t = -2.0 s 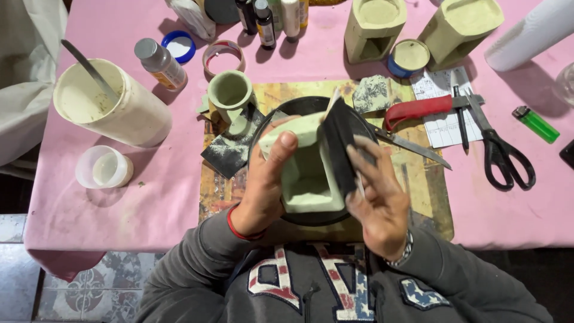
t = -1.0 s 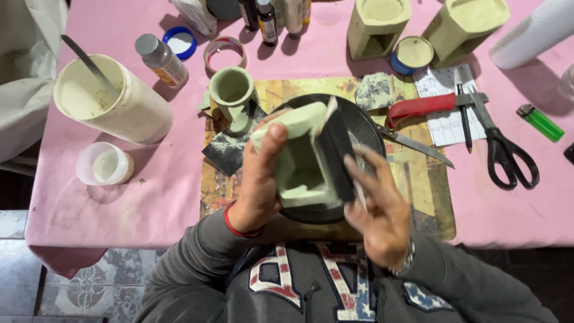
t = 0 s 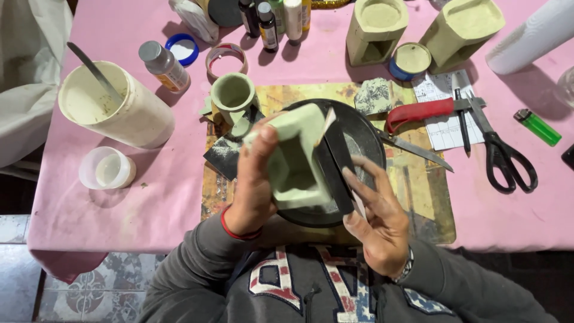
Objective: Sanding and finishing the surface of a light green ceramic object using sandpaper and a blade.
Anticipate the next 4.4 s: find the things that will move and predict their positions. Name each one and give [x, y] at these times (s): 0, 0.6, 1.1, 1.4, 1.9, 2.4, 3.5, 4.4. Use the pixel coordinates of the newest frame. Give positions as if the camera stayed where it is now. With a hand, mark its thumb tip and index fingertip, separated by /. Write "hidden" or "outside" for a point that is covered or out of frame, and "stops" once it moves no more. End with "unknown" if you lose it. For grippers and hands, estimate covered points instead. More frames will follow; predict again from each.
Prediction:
light green ceramic oil burner: [292, 157] [302, 164] [293, 151] [298, 156] [305, 162] stops
wooden stick wrapped in black sandpaper: [336, 169] [351, 160] [350, 160] [349, 168] [352, 158] [353, 165] [351, 151] [348, 154]
left hand: [267, 130]/[294, 117] [284, 150]/[294, 124] [317, 184]/[269, 119] [328, 193]/[271, 123] [334, 198]/[278, 129] [330, 193]/[272, 125] [329, 201]/[282, 127] [333, 182]/[262, 127]
right hand: [350, 209]/[348, 170] [363, 183]/[357, 149] [368, 185]/[354, 155] [362, 191]/[346, 167] [366, 183]/[349, 166] [366, 188]/[348, 166] [367, 177]/[346, 153] [362, 181]/[348, 176]

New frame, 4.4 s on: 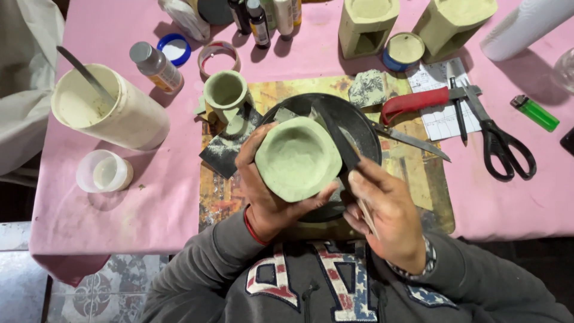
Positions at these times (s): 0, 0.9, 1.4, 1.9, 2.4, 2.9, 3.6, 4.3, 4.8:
light green ceramic oil burner: [298, 159] [286, 149] [294, 164] [304, 173] [296, 171] [299, 168] [299, 172] [305, 174] [288, 156]
wooden stick wrapped in black sandpaper: [345, 153] [352, 173] [350, 156] [349, 150] [349, 160] [341, 149] [336, 150] [345, 148] [352, 157]
left hand: [330, 181]/[257, 128] [319, 186]/[260, 118] [313, 205]/[279, 124] [312, 215]/[287, 129] [310, 217]/[286, 131] [308, 206]/[272, 122] [309, 209]/[277, 125] [318, 212]/[286, 131] [309, 197]/[266, 122]
right hand: [360, 180]/[346, 175] [369, 193]/[349, 165] [368, 177]/[346, 157] [368, 178]/[346, 157] [369, 180]/[347, 160] [359, 178]/[341, 158] [354, 171]/[337, 162] [364, 173]/[344, 157] [366, 180]/[346, 157]

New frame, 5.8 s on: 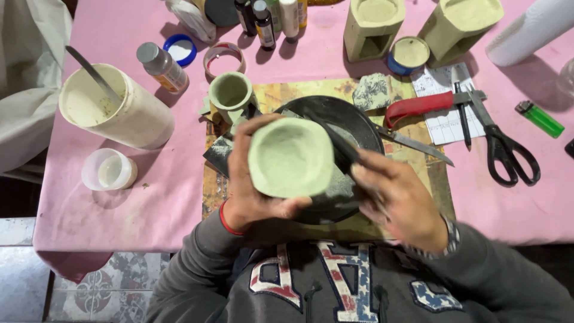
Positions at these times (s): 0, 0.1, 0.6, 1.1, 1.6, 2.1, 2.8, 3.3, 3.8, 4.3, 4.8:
light green ceramic oil burner: [291, 158] [301, 178] [285, 160] [304, 180] [292, 171] [289, 161] [284, 159] [300, 162] [285, 147] [293, 146] [293, 143]
wooden stick wrapped in black sandpaper: [342, 150] [336, 151] [351, 166] [351, 157] [359, 167] [355, 162] [344, 166] [341, 143] [344, 160] [345, 150] [350, 159]
left hand: [307, 199]/[266, 121] [310, 213]/[280, 126] [304, 208]/[272, 125] [309, 223]/[292, 132] [300, 216]/[284, 129] [301, 203]/[275, 122] [312, 198]/[262, 124] [320, 197]/[268, 126] [317, 180]/[266, 119] [329, 169]/[257, 127] [335, 165]/[260, 129]
right hand: [360, 176]/[345, 163] [357, 170]/[344, 165] [366, 184]/[346, 163] [375, 183]/[352, 163] [386, 185]/[360, 166] [376, 183]/[353, 162] [361, 181]/[341, 162] [358, 169]/[341, 159] [360, 175]/[342, 164] [355, 173]/[346, 175] [361, 177]/[350, 174]

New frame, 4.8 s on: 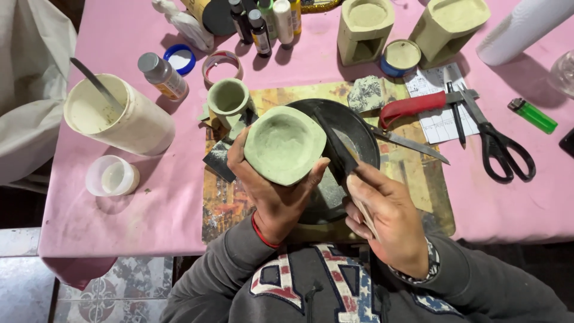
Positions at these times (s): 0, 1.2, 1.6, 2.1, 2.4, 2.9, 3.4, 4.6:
wooden stick wrapped in black sandpaper: [343, 159] [338, 147] [339, 156] [342, 146] [343, 148] [345, 164] [338, 146] [349, 166]
left hand: [328, 165]/[251, 132] [328, 164]/[250, 137] [326, 162]/[247, 135] [324, 162]/[248, 133] [324, 166]/[249, 132] [321, 184]/[258, 130] [313, 186]/[255, 128] [299, 196]/[260, 122]
right hand: [355, 177]/[344, 174] [351, 167]/[341, 170] [351, 174]/[339, 173] [355, 171]/[337, 165] [358, 173]/[344, 167] [356, 177]/[337, 167] [354, 175]/[338, 161] [366, 186]/[349, 166]

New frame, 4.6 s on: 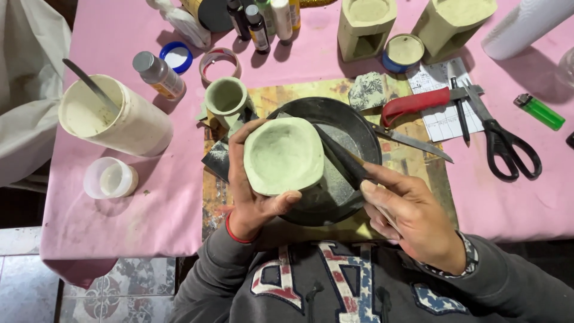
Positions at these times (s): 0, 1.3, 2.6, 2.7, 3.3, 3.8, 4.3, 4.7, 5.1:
light green ceramic oil burner: [283, 157] [283, 148] [289, 143] [291, 144] [278, 141] [285, 148] [288, 150] stops
wooden stick wrapped in black sandpaper: [350, 167] [342, 168] [346, 163] [342, 150] [337, 166] [332, 148] [333, 146] [337, 145] [337, 145]
left hand: [300, 198]/[260, 123] [320, 175]/[251, 132] [329, 160]/[257, 133] [328, 160]/[256, 133] [317, 161]/[244, 133] [321, 167]/[246, 137] [307, 170]/[249, 128] [312, 173]/[255, 125] [301, 174]/[259, 119]
right hand: [367, 187]/[349, 166] [358, 184]/[338, 168] [355, 181]/[340, 167] [353, 178]/[342, 172] [348, 184]/[337, 162] [342, 172]/[328, 160] [346, 164]/[330, 150] [349, 165]/[333, 154] [356, 160]/[341, 150]

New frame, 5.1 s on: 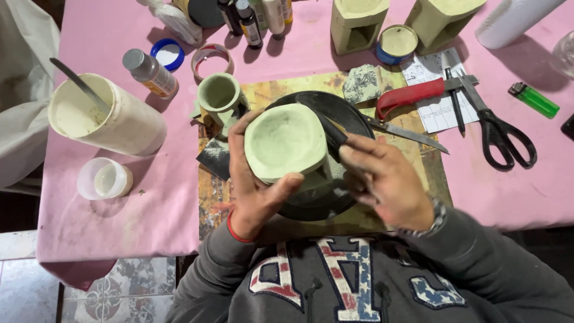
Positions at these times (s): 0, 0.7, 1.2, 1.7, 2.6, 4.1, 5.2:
light green ceramic oil burner: [286, 146] [290, 154] [282, 146] [279, 143] [280, 142] [282, 144] [294, 174]
wooden stick wrapped in black sandpaper: [334, 138] [341, 150] [336, 161] [331, 145] [331, 144] [339, 167] [368, 150]
left hand: [296, 169]/[253, 113] [245, 133]/[281, 114] [275, 160]/[250, 116] [289, 159]/[243, 123] [302, 153]/[247, 127] [299, 171]/[251, 116] [260, 144]/[288, 140]
right hand: [353, 153]/[337, 143] [362, 180]/[347, 152] [347, 187]/[338, 158] [341, 184]/[335, 152] [338, 185]/[334, 150] [351, 185]/[336, 160] [400, 163]/[384, 157]

